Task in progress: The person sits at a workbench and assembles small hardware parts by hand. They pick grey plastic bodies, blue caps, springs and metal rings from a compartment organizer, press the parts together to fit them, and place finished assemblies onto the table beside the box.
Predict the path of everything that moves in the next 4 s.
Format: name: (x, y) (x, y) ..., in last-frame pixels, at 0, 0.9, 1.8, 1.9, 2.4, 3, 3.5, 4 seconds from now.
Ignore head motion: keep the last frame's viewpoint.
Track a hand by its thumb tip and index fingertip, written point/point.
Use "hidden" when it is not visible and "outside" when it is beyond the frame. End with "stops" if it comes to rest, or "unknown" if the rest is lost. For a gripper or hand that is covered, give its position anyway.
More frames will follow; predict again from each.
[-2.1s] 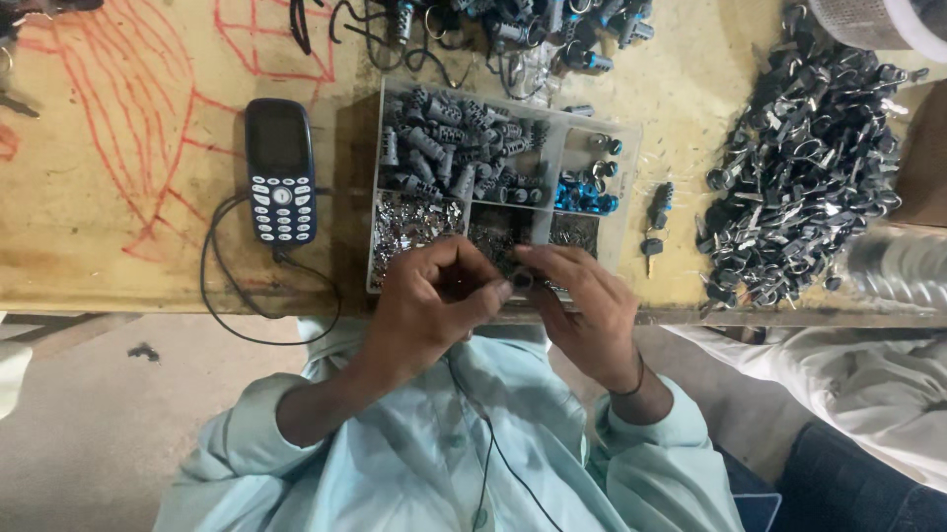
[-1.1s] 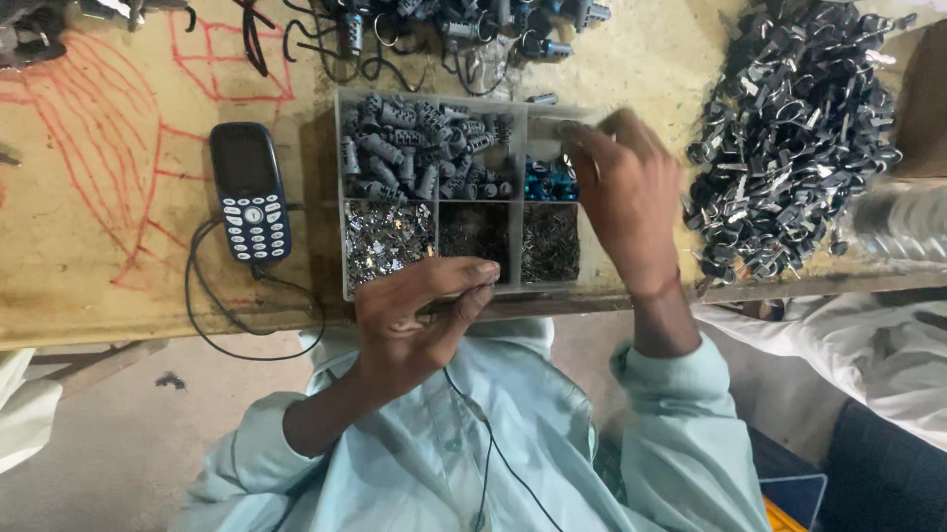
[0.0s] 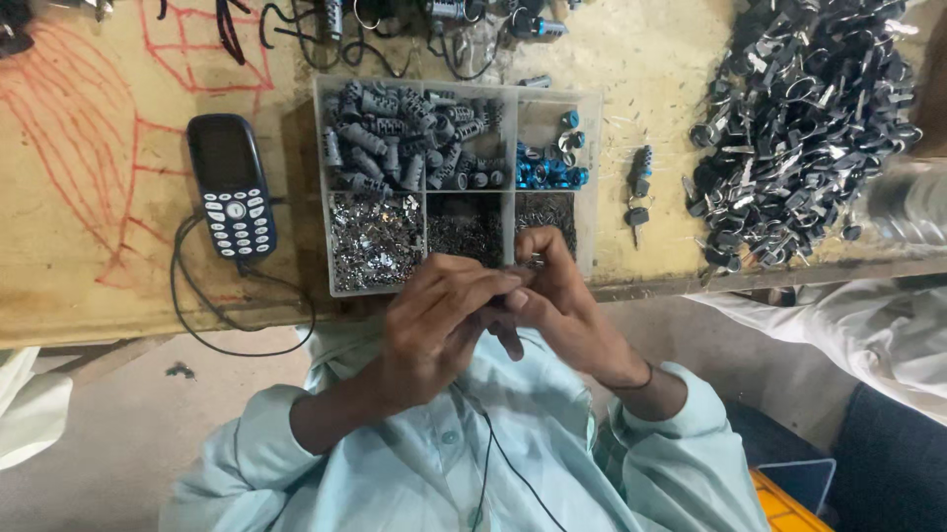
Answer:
grey lock cylinder with blue cap and keys: (639, 177) (480, 255) hidden hidden hidden hidden hidden hidden
grey plastic lock body: (506, 288) (474, 292) hidden hidden hidden hidden hidden hidden
left hand: (498, 309)/(510, 276) (470, 302)/(477, 280) (385, 257)/(370, 256) (380, 267)/(366, 262) (385, 268)/(386, 253) (383, 271)/(375, 253) (468, 274)/(469, 259) (462, 285)/(469, 266)
right hand: (517, 292)/(521, 251) (505, 316)/(528, 280) (480, 268)/(474, 248) (483, 265)/(475, 246) (463, 259)/(469, 243) (477, 248)/(475, 231) (498, 270)/(492, 269) (497, 277)/(500, 262)

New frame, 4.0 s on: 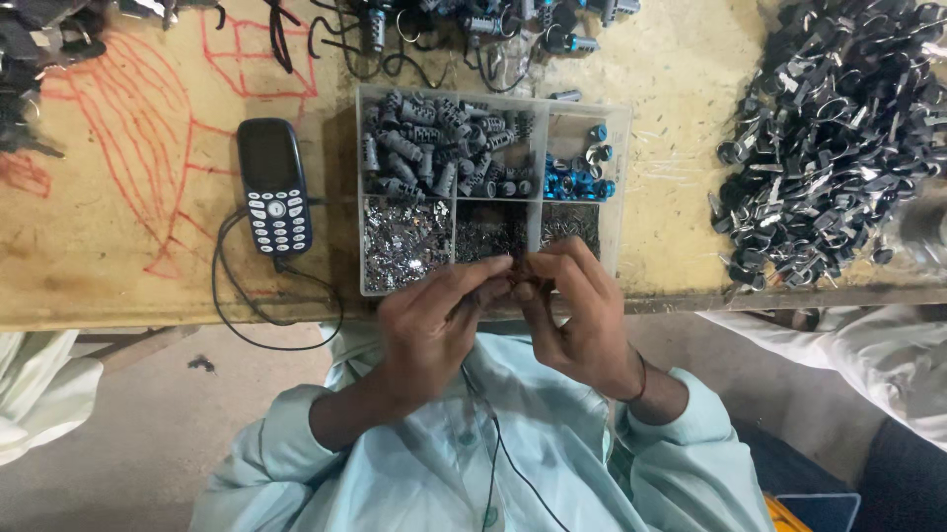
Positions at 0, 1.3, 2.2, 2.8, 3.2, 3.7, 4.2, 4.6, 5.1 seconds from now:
grey plastic lock body: hidden hidden hidden hidden (520, 269) (511, 292) (510, 290) (509, 301) (502, 283)
left hand: (494, 287)/(502, 268) (515, 291)/(513, 280) (509, 309)/(511, 298) (487, 295)/(492, 290) (494, 287)/(496, 283) (501, 300)/(491, 299) (501, 293)/(493, 296) (500, 309)/(485, 307) (496, 288)/(496, 270)
right hand: (527, 281)/(531, 267) (579, 261)/(580, 250) (531, 309)/(530, 302) (511, 153)/(515, 125) (521, 279)/(511, 251) (540, 294)/(515, 275) (535, 298)/(521, 277) (529, 301)/(521, 289) (588, 178)/(586, 176)

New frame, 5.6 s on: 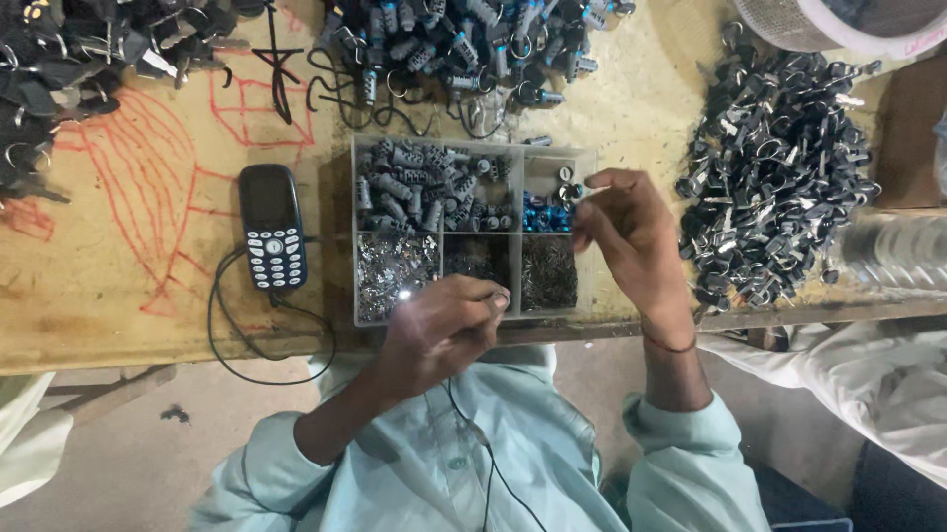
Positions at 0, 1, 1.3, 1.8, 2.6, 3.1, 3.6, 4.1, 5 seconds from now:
grey plastic lock body: (499, 300) (506, 324) (489, 321) (495, 301) (492, 324) (612, 212) stops
blue metal cap: (577, 192) (512, 324) (494, 323) (499, 304) (569, 256) (614, 226) stops
pair of black keys on a ring: hidden hidden hidden (652, 243) (514, 333) (615, 249) stops
left hand: (499, 319)/(495, 308) (493, 345)/(508, 316) (486, 328)/(494, 310) (491, 311)/(503, 293) (504, 344)/(506, 301) (421, 297)/(410, 294) (442, 301)/(442, 290) (491, 302)/(496, 284) (495, 323)/(503, 306)
right hand: (578, 213)/(587, 203) (510, 338)/(511, 309) (644, 209)/(644, 199) (634, 238)/(641, 225) (544, 363)/(513, 308) (544, 275)/(542, 258) (495, 285)/(496, 273) (515, 290)/(501, 285) (519, 311)/(513, 309)

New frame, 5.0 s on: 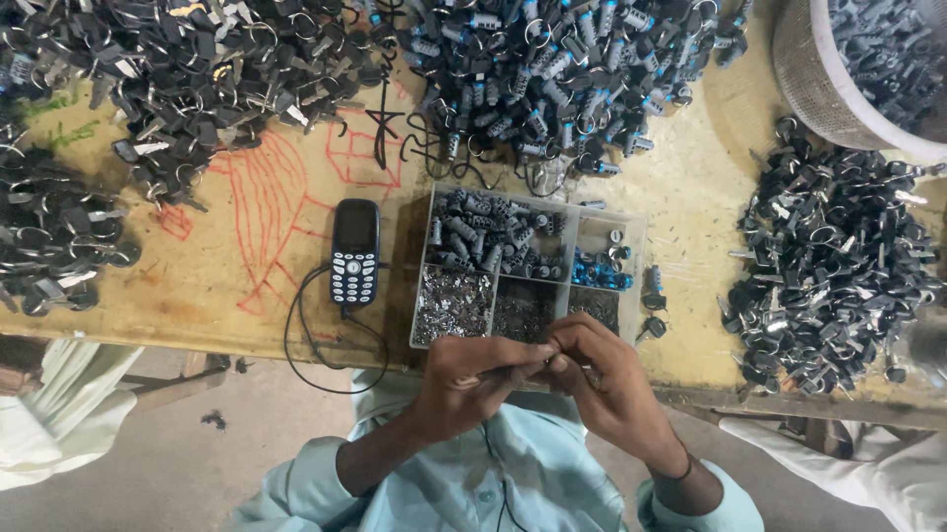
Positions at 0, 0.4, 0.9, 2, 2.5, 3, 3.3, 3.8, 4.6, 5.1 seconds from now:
grey plastic lock body: (542, 220) (542, 220) (542, 220) (542, 220) (542, 220) (545, 293) (547, 338) (550, 359) (550, 374) (541, 358)
left hand: (533, 367)/(542, 351) (533, 369)/(537, 350) (517, 366)/(523, 356) (537, 364)/(540, 355) (532, 371)/(534, 361) (516, 364)/(524, 362) (525, 352)/(529, 352) (533, 367)/(529, 366) (535, 381)/(524, 384) (533, 359)/(527, 360)
right hand: (556, 359)/(551, 357) (556, 354)/(551, 348) (543, 355)/(545, 322) (559, 372)/(568, 358) (550, 372)/(554, 357) (539, 222)/(552, 210) (564, 349)/(553, 321) (569, 356)/(553, 335) (559, 371)/(552, 355) (570, 371)/(551, 348)

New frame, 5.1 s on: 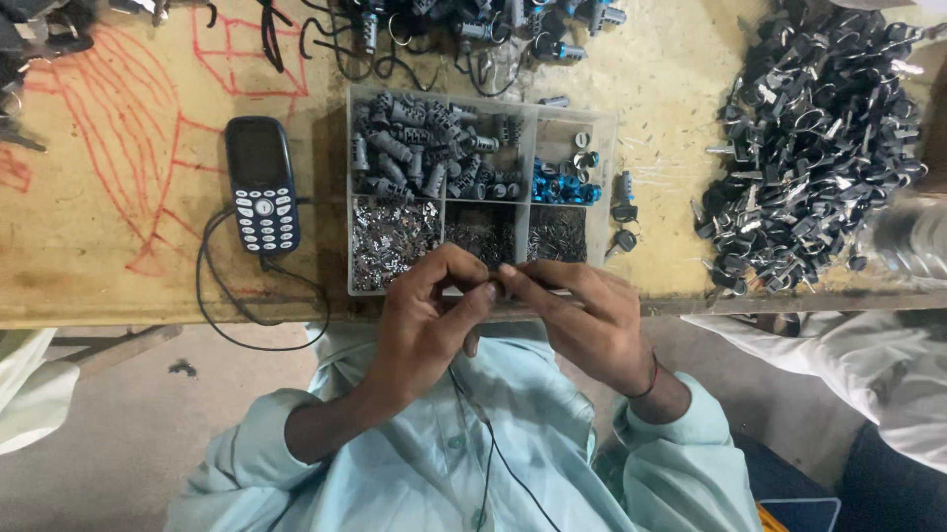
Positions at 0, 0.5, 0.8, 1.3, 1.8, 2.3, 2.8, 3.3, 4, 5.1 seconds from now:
grey plastic lock body: (624, 185) (624, 185) (624, 185) (624, 185) (624, 185) (624, 185) (624, 185) (624, 185) (643, 251) (567, 309)
pair of black keys on a ring: (624, 226) (624, 226) (624, 226) (624, 226) (624, 226) (624, 226) (624, 226) (624, 226) (633, 233) (545, 305)
blue metal cap: hidden hidden hidden (575, 200) (557, 234) (539, 266) (522, 298) (505, 295) (516, 298) hidden
left hand: (493, 290)/(487, 292) (506, 314)/(504, 281) (491, 307)/(494, 291) (499, 318)/(496, 308) (487, 330)/(482, 325) (482, 336)/(481, 329) (492, 322)/(496, 307) (484, 325)/(478, 312) (507, 306)/(518, 279) (463, 314)/(460, 302)
right hand: (535, 298)/(512, 278) (514, 312)/(523, 277) (564, 253)/(571, 191) (583, 198)/(568, 195) (538, 314)/(512, 293) (533, 307)/(521, 292) (546, 301)/(533, 283) (513, 301)/(526, 285) (631, 254)/(651, 227) (553, 356)/(525, 268)

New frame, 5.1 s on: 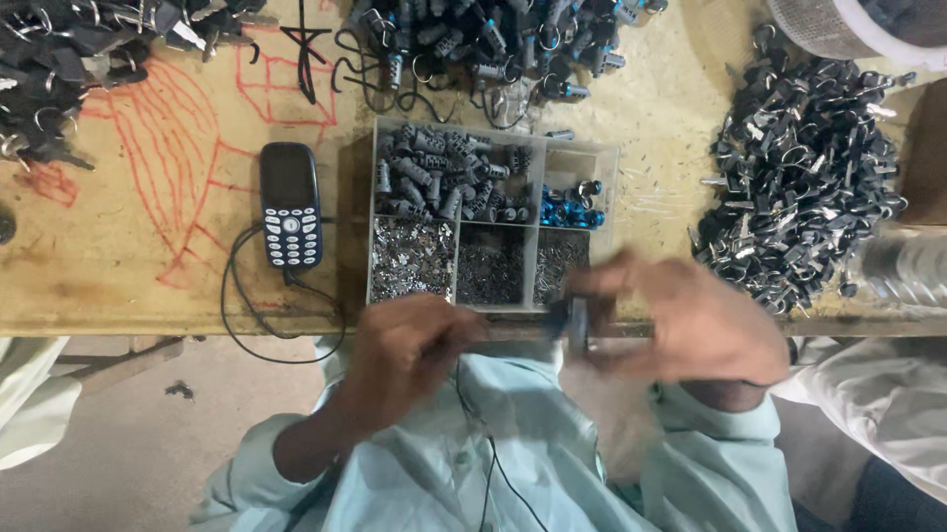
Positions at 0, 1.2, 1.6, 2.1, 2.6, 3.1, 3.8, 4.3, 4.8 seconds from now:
left hand: (474, 330)/(472, 318) (499, 303)/(508, 274) (495, 319)/(512, 301) (499, 322)/(507, 291) (488, 308)/(492, 299) (502, 302)/(501, 297) (512, 324)/(518, 319) (507, 331)/(508, 321) (498, 326)/(504, 325)
right hand: (563, 369)/(537, 285) (529, 295)/(519, 298) (521, 307)/(515, 310) (521, 314)/(528, 304) (558, 290)/(569, 274) (559, 293)/(567, 276) (528, 344)/(538, 333) (530, 333)/(539, 315) (514, 175)/(498, 142)

